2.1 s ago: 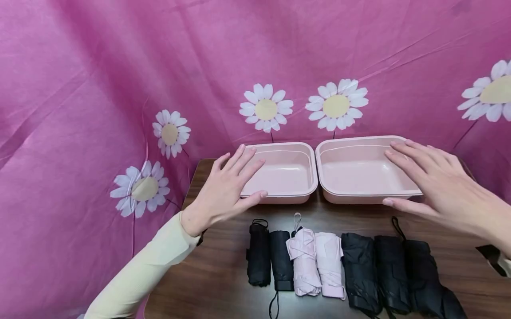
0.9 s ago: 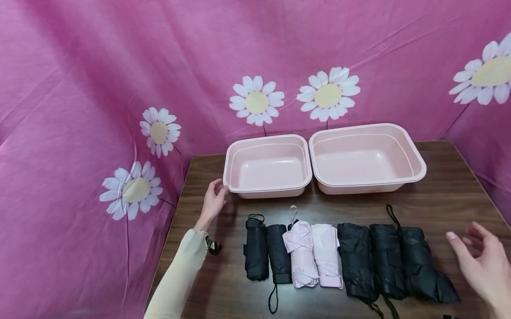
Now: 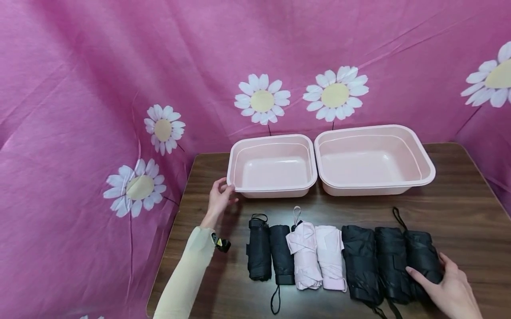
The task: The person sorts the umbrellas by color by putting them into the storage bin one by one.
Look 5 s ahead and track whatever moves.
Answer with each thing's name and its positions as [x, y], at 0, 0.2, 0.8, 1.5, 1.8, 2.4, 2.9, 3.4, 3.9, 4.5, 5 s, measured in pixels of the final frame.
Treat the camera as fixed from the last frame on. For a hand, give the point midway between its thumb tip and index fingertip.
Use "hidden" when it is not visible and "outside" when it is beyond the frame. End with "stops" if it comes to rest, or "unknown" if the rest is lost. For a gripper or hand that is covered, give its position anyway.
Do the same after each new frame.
black folded umbrella: [423, 266] [424, 266] [424, 265] [425, 266] [430, 265] [443, 258] [456, 239] [440, 212] [396, 184] [354, 164] [326, 160]
right hand: [440, 262] [441, 264] [443, 268] [446, 269] [455, 270] [473, 265] [480, 243] [461, 219] [410, 196] [366, 174] [338, 168]

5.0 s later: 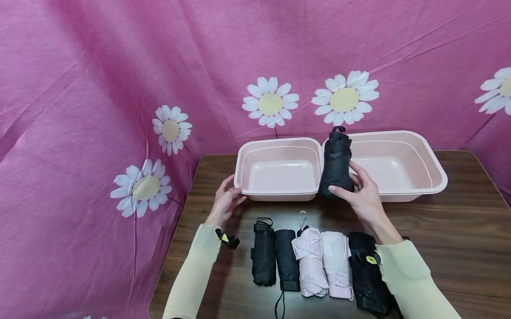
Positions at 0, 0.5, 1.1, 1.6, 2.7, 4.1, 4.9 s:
black folded umbrella: [336, 165] [321, 163] [312, 160] [311, 161] [304, 172] stops
right hand: [347, 173] [331, 167] [321, 165] [320, 168] [388, 170] [427, 250] [415, 270]

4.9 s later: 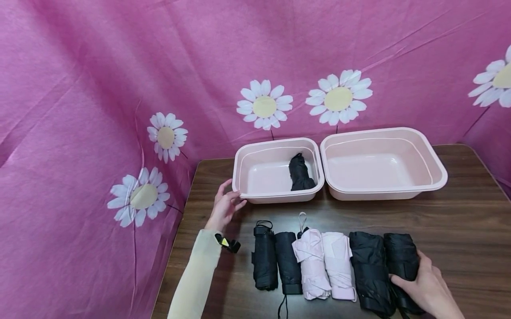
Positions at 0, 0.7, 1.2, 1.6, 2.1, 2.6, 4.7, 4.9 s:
black folded umbrella: [404, 271] [404, 272] [406, 269] [407, 263] [414, 248] [416, 236] [369, 177] [364, 171]
right hand: [415, 267] [415, 266] [418, 263] [424, 256] [432, 243] [435, 234] [382, 179] [379, 173]

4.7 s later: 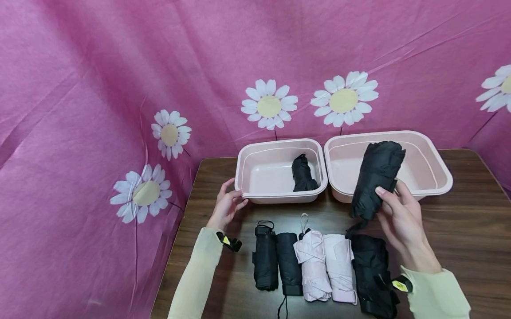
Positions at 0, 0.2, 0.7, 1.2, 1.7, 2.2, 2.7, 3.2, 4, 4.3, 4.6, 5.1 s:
black folded umbrella: [377, 180] [372, 173] [359, 162] [341, 157] [325, 155] [310, 157] [300, 159] [294, 163] [276, 175] stops
right hand: [388, 182] [384, 176] [372, 163] [352, 158] [333, 156] [321, 155] [309, 156] [303, 160] [314, 165] [331, 161] [356, 159] [395, 179]

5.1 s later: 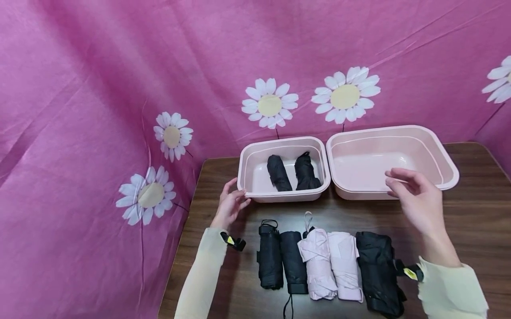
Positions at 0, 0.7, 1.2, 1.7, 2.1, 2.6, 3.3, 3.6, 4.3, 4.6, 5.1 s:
black folded umbrella: [379, 273] [379, 273] [379, 270] [377, 270] [376, 270] [377, 269] [381, 267] [384, 261] [389, 245] [391, 234] [387, 216]
right hand: [397, 176] [399, 239] [393, 255] [388, 260] [387, 260] [389, 261] [395, 258] [400, 251] [411, 234] [408, 230] [404, 216]

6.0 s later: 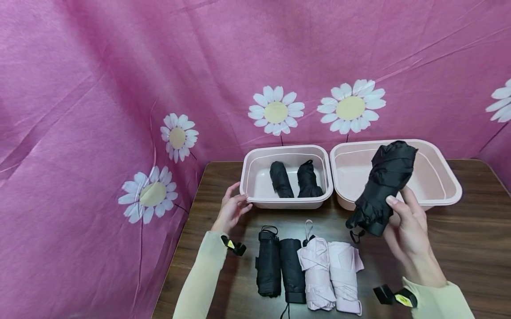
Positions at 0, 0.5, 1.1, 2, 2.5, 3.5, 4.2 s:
black folded umbrella: [383, 188] [360, 172] [333, 166] [293, 168] [284, 167] [274, 167] [265, 178]
right hand: [398, 188] [376, 174] [347, 166] [304, 164] [296, 163] [291, 163] [315, 160]

